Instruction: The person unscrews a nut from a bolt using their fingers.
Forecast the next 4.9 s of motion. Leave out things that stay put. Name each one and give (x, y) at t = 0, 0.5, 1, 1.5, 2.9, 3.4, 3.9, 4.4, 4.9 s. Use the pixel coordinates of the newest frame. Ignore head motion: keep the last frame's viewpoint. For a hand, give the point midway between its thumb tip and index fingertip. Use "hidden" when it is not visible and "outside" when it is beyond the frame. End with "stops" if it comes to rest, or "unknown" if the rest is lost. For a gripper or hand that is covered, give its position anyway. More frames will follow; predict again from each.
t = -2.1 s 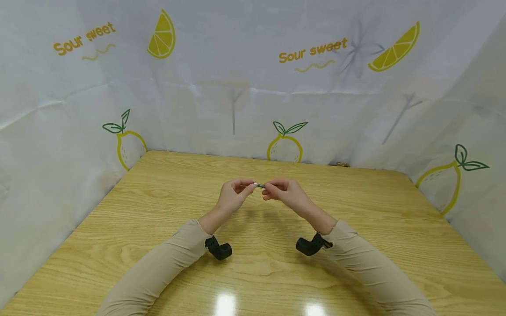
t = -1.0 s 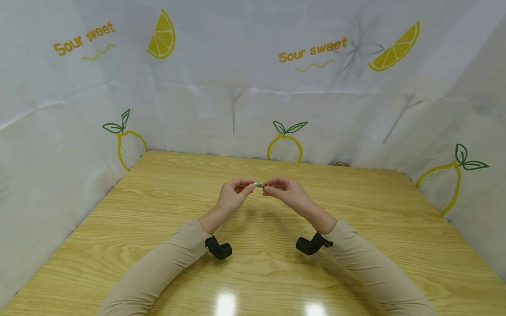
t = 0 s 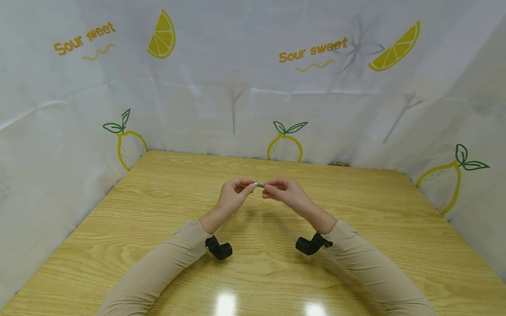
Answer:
metal bolt: (259, 185) (260, 185) (260, 185) (259, 185) (259, 185) (259, 185) (256, 187) (254, 190) (253, 196)
small metal nut: (266, 186) (267, 187) (268, 187) (268, 186) (270, 187) (274, 188) (281, 191) (285, 198) (290, 203)
left hand: (261, 185) (261, 185) (261, 185) (261, 185) (261, 184) (260, 184) (258, 186) (256, 189) (255, 194)
right hand: (270, 188) (271, 187) (270, 185) (271, 189) (273, 189) (277, 189) (285, 193) (289, 200) (295, 205)

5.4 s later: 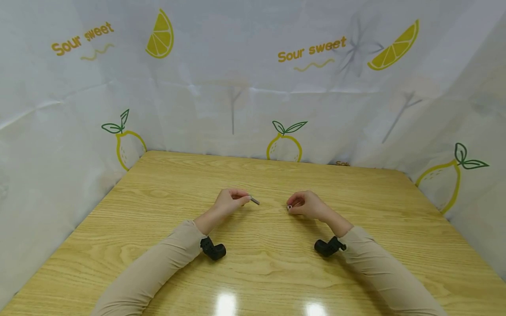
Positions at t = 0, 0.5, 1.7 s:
left hand: (256, 198) (256, 198) (251, 207)

